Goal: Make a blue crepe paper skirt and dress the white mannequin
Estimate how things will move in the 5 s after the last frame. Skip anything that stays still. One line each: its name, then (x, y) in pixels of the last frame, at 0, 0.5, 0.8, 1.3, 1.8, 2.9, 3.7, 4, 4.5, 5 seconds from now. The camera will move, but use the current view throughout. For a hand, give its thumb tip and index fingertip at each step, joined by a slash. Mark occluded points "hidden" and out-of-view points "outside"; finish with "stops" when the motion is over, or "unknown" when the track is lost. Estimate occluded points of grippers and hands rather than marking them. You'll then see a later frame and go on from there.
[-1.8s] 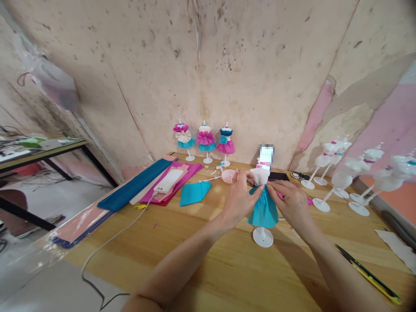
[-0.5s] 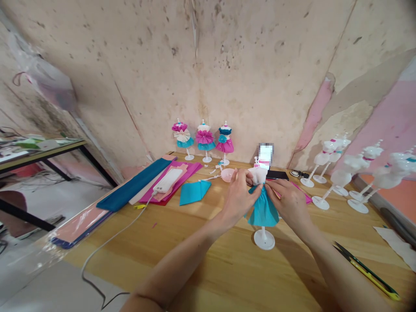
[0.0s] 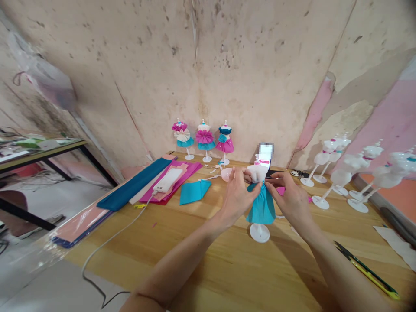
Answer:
left hand: (261, 184)/(251, 176) (262, 185)/(253, 175) (262, 186)/(254, 177) (262, 186)/(255, 179) (263, 185)/(251, 175) (257, 181)/(257, 183) (261, 183)/(262, 183) (262, 185)/(262, 186) (258, 185)/(259, 189) (258, 184)/(260, 188)
right hand: (268, 184)/(269, 178) (270, 185)/(268, 184) (269, 185)/(267, 185) (269, 186)/(268, 187) (269, 184)/(269, 184) (265, 186)/(261, 179) (267, 184)/(273, 167) (267, 186)/(268, 169) (265, 187)/(263, 170) (265, 186)/(264, 170)

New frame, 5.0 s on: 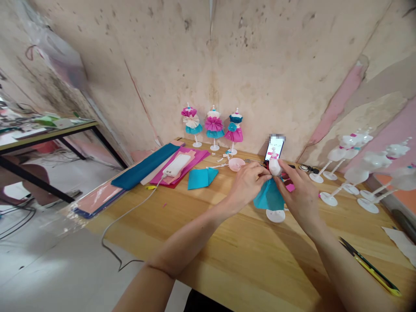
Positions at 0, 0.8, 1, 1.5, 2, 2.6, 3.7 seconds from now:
white mannequin with blue crepe paper skirt: (272, 191) (271, 191) (271, 191) (270, 191) (271, 191) (268, 190) (256, 207)
right hand: (279, 177)/(279, 161) (279, 178)/(280, 161) (278, 177)/(280, 160) (277, 177)/(280, 160) (277, 177)/(280, 160) (280, 176)/(284, 158) (270, 183)/(265, 181)

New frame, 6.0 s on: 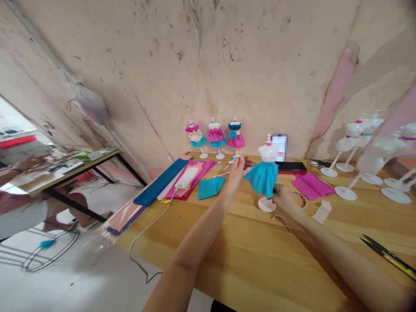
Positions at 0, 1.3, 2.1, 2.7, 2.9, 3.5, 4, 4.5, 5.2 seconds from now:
white mannequin with blue crepe paper skirt: (266, 175) (274, 176) (279, 176) (271, 181) (268, 180) (267, 179) (266, 175) (259, 181) (275, 185)
left hand: (244, 157)/(250, 159) (271, 171)/(265, 161) (287, 162)/(268, 147) (266, 164)/(267, 157) (262, 164)/(264, 157) (264, 164)/(266, 160) (267, 169)/(264, 159) (256, 165)/(254, 157) (275, 169)/(272, 160)

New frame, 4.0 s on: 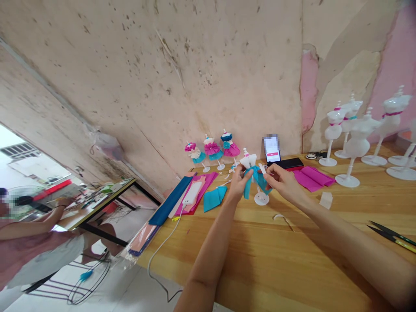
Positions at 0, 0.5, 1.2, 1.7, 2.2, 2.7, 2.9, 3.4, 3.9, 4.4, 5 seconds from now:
white mannequin with blue crepe paper skirt: (254, 177) (250, 183) (261, 185) (262, 186) (264, 187) (264, 188) (264, 192) (265, 191) (263, 195) (261, 197) (259, 190)
small strip of white tape: (263, 170) (263, 167) (271, 170) (272, 169) (274, 170) (272, 171) (272, 171) hidden hidden hidden hidden
left hand: (253, 172)/(250, 162) (244, 170)/(243, 162) (258, 170)/(256, 162) (259, 170)/(257, 161) (260, 172)/(259, 162) (262, 174)/(257, 163) (261, 174)/(259, 164) (265, 178)/(257, 167) (260, 175)/(248, 160) (262, 173)/(255, 162) (244, 172)/(251, 164)
right hand: (265, 175)/(269, 177) (266, 174)/(269, 175) (269, 171)/(273, 171) (269, 169)/(273, 171) (268, 170)/(275, 170) (267, 171)/(273, 170) (268, 171)/(270, 166) (267, 172)/(266, 172) (266, 174)/(265, 175) (269, 178)/(265, 177) (279, 169)/(279, 167)

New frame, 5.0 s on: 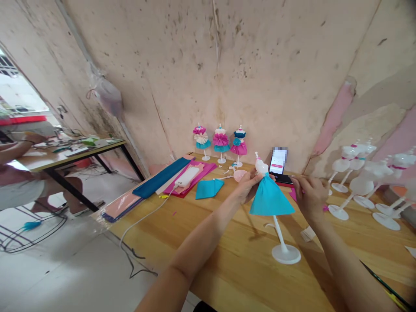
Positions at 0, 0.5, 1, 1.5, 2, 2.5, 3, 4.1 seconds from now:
white mannequin with blue crepe paper skirt: (270, 198) (253, 186) (273, 200) (271, 198) (276, 190) (275, 185) (274, 185) (273, 188)
left hand: (263, 176)/(267, 170) (246, 164)/(250, 159) (269, 178)/(269, 166) (269, 177)/(265, 161) (267, 174)/(265, 174) (268, 176)/(268, 179) stops

